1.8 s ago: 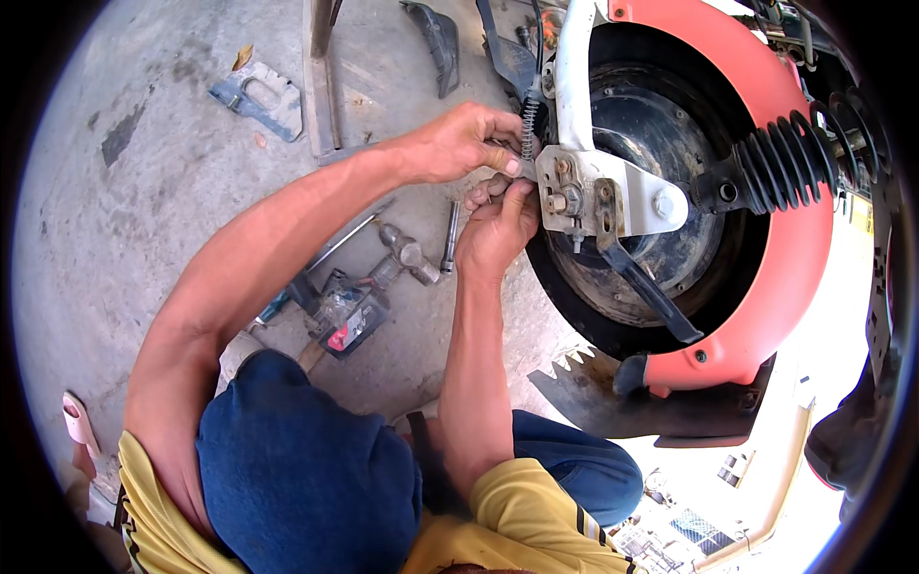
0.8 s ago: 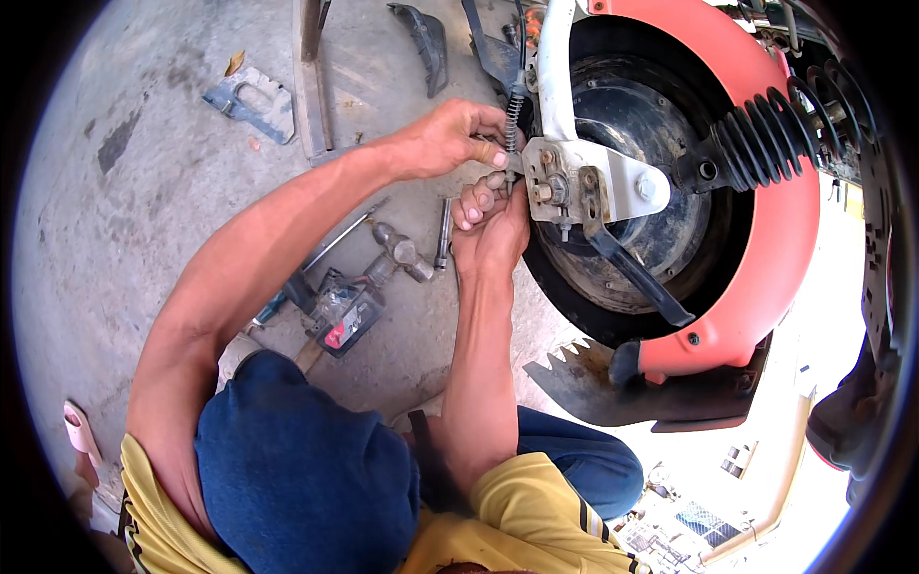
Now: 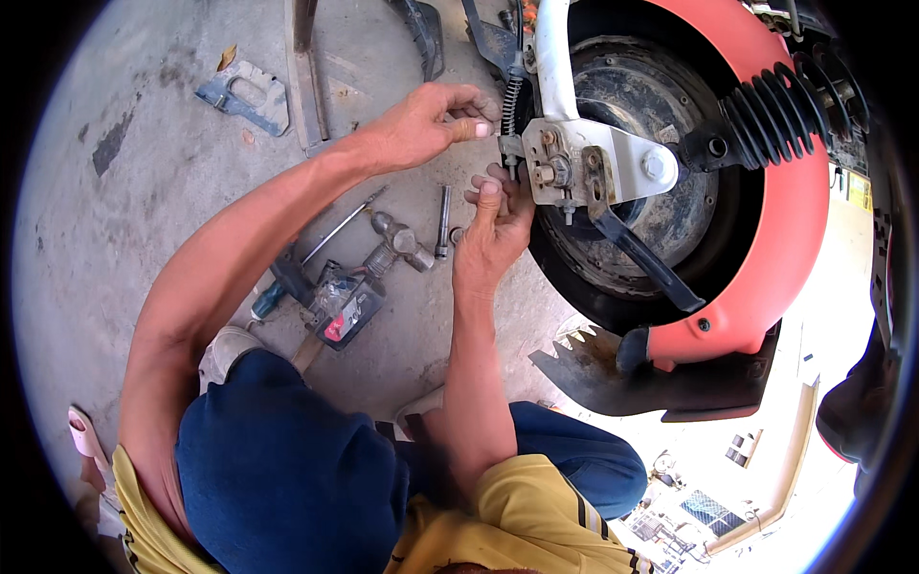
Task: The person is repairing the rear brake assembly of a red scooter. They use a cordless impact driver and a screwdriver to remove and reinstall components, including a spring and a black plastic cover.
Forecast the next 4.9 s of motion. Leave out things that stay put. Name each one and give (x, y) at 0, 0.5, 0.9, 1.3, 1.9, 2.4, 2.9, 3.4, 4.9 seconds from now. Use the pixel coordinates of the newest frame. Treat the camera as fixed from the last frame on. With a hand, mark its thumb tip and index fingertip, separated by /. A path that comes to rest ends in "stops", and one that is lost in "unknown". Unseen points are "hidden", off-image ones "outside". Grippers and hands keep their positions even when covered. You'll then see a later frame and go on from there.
left hand: (487, 131)/(489, 119) (474, 126)/(476, 117) (497, 141)/(515, 136) (500, 142)/(522, 128) (497, 142)/(516, 134) (474, 136)/(464, 134) (413, 120)/(375, 127) (487, 144)/(514, 157) (494, 126)/(509, 156)
right hand: (492, 181)/(500, 171) (501, 136)/(487, 140) (495, 156)/(494, 159) (518, 159)/(493, 165) (514, 162)/(490, 175) (509, 156)/(485, 163) (490, 151)/(466, 153) (507, 164)/(486, 167) (524, 157)/(503, 154)

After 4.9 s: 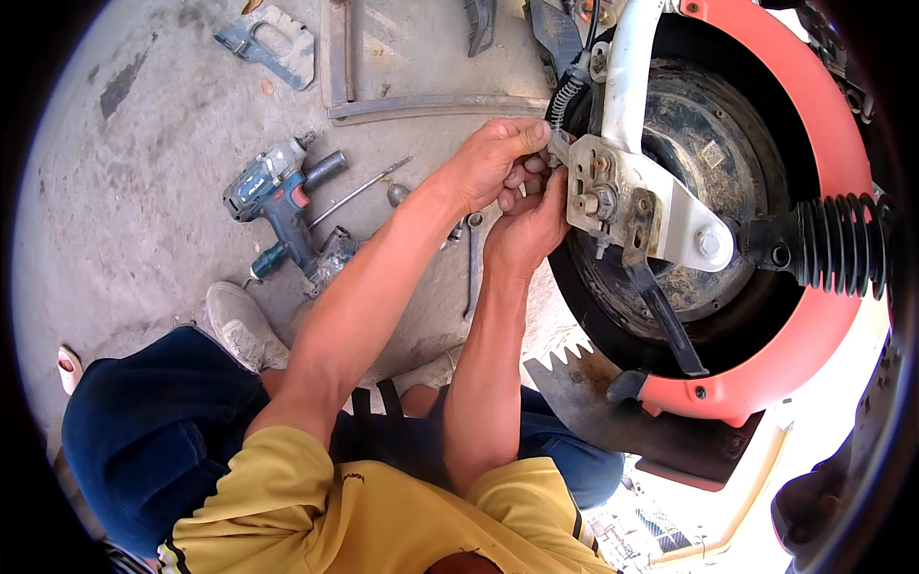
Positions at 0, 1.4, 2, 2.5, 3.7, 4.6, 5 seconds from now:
left hand: (548, 118)/(556, 152) (550, 119)/(561, 148) (549, 110)/(565, 138) (546, 116)/(557, 144) (551, 122)/(562, 143) (545, 113)/(550, 141) (551, 110)/(559, 105)
right hand: (572, 159)/(550, 150) (565, 159)/(547, 147) (564, 149)/(544, 140) (557, 155)/(534, 151) (564, 157)/(534, 158) (564, 148)/(537, 162) (547, 204)/(514, 210)

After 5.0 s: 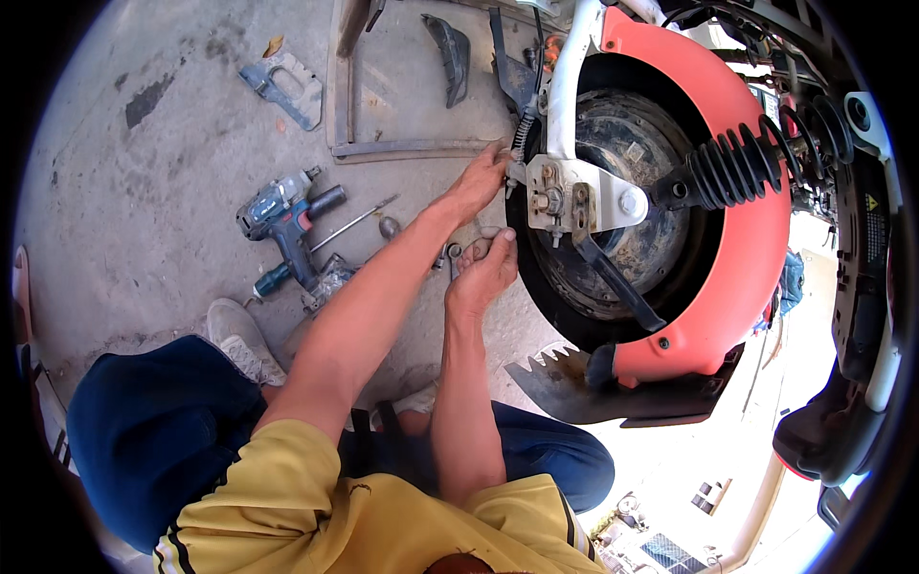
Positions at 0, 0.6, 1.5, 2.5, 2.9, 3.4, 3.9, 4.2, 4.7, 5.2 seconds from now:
left hand: (515, 154)/(523, 150) (519, 271)/(522, 282) (501, 169)/(523, 185) (507, 185)/(505, 196) (464, 244)/(457, 229) (523, 187)/(511, 151) (543, 198)/(531, 182) (540, 163)/(533, 164) (522, 118)/(479, 99) (246, 246)/(215, 221)
right hand: (515, 231)/(487, 239) (483, 294)/(468, 287) (481, 253)/(460, 251) (394, 292)/(428, 266) (420, 305)/(455, 274) (423, 325)/(457, 283) (423, 321)/(445, 288) (419, 323)/(448, 283) (422, 320)/(467, 276) (422, 311)/(466, 269)

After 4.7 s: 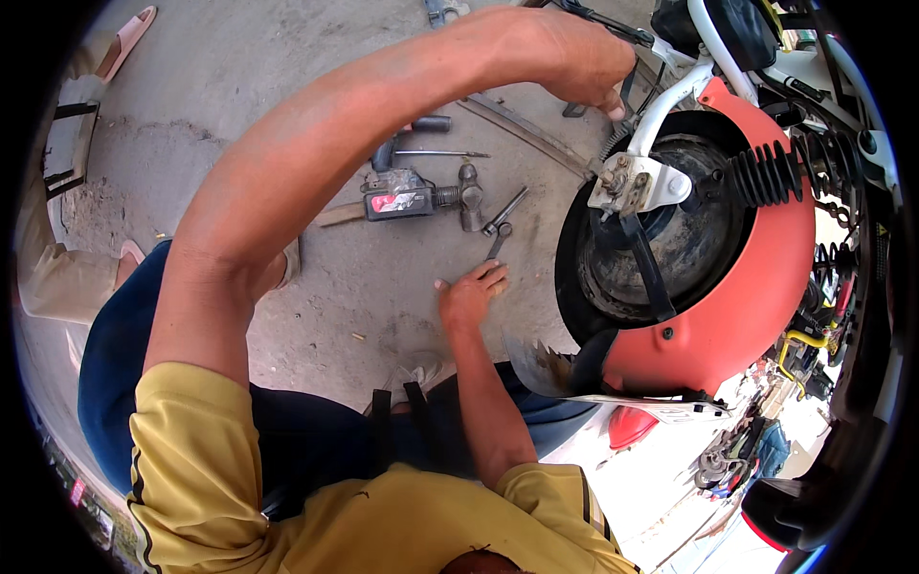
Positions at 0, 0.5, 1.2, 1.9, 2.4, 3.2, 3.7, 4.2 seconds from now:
blue cordless impact driver: (383, 158) (383, 158) (377, 150) (370, 170) (389, 156) (425, 121) stops
long slim metal socket: (507, 210) (507, 210) (493, 183) (441, 127) (533, 168) (577, 144) (576, 137) (566, 136)
left hand: (615, 112)/(589, 88) (367, 79)/(351, 58) (394, 148)/(387, 141) (394, 168)/(392, 178) (417, 153)/(413, 152) (458, 121)/(458, 120) (466, 126)/(461, 113) (465, 124)/(463, 114)
right hand: (438, 282)/(499, 267) (443, 275)/(502, 260) (496, 215)/(514, 217) (491, 150)/(490, 151) (518, 142)/(504, 133) (557, 115)/(546, 107) (550, 126)/(553, 107) (521, 130)/(539, 108)

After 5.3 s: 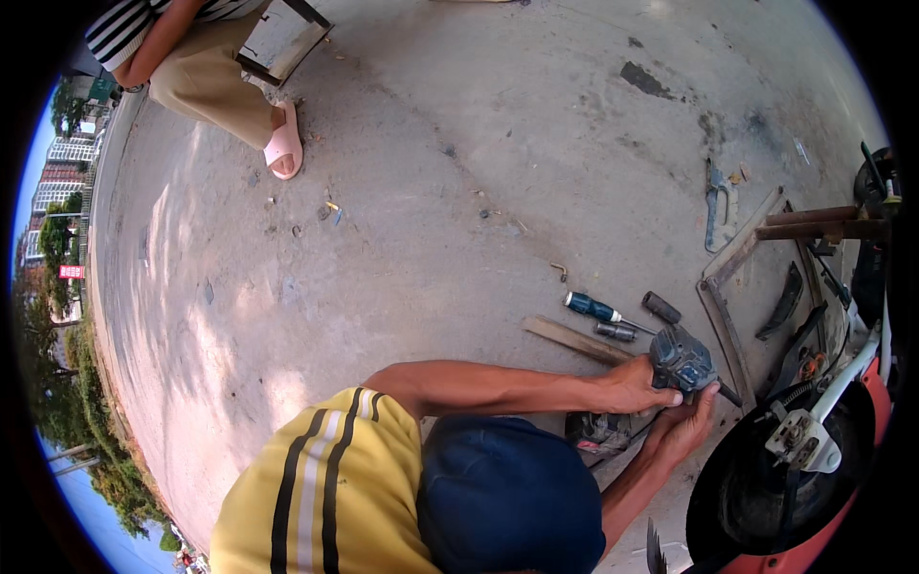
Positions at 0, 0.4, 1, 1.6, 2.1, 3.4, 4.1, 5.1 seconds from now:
blue cordless impact driver: (653, 387) (610, 405) (601, 410) (580, 443) stops
long slim metal socket: (727, 393) (696, 412) (688, 412) (654, 462) stops
dusty gray-black plastic cover: (721, 208) (721, 208) (721, 208) (721, 208) (717, 209) (713, 379) (679, 329) (679, 349)
left hand: (676, 399)/(677, 386) (608, 422)/(598, 408) (624, 408)/(644, 370) (638, 418)/(649, 399) (701, 224)/(696, 200) (716, 355)/(726, 356) (667, 360)/(680, 362) (664, 363)/(684, 345)
right hand: (717, 385)/(702, 370) (645, 430)/(674, 422) outside/(663, 563) (644, 566)/(667, 550) (574, 546)/(609, 523) (742, 541)/(782, 506) (774, 538)/(803, 498) (760, 535)/(802, 495)

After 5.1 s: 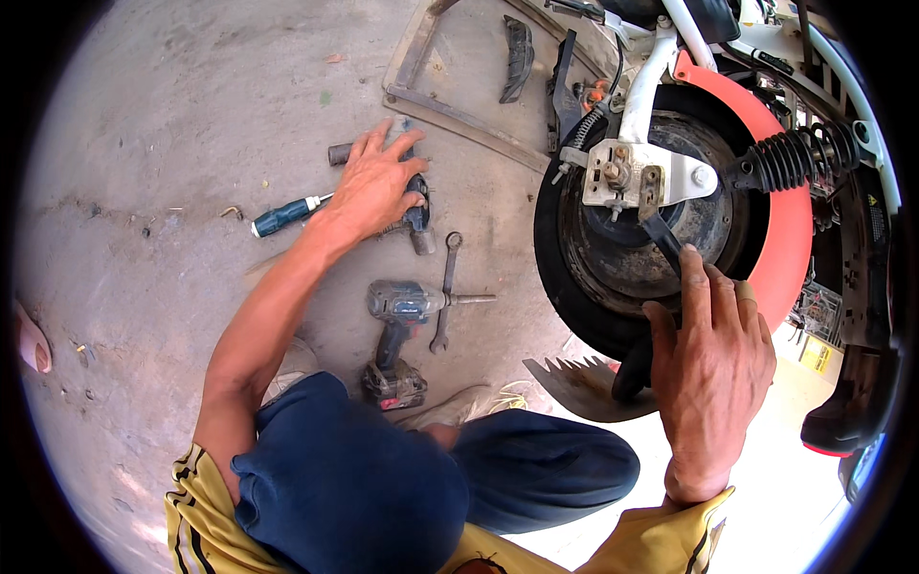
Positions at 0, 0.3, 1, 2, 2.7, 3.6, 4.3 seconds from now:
dusty gray-black plastic cover: (408, 178) (427, 169) (418, 194) (706, 203) (761, 243) (772, 230) (792, 248)
left hand: (413, 197)/(423, 166) (414, 201)/(425, 176) (415, 206)/(417, 180) (594, 166)/(609, 141) (611, 155)/(614, 138) (627, 165)/(615, 151) (626, 159)/(615, 145)
right hand: (670, 314)/(696, 250) (496, 399)/(498, 337) (423, 223)/(430, 218) (604, 212)/(602, 204) (621, 197)/(627, 202) (621, 209)/(638, 215) (606, 201)/(643, 205)

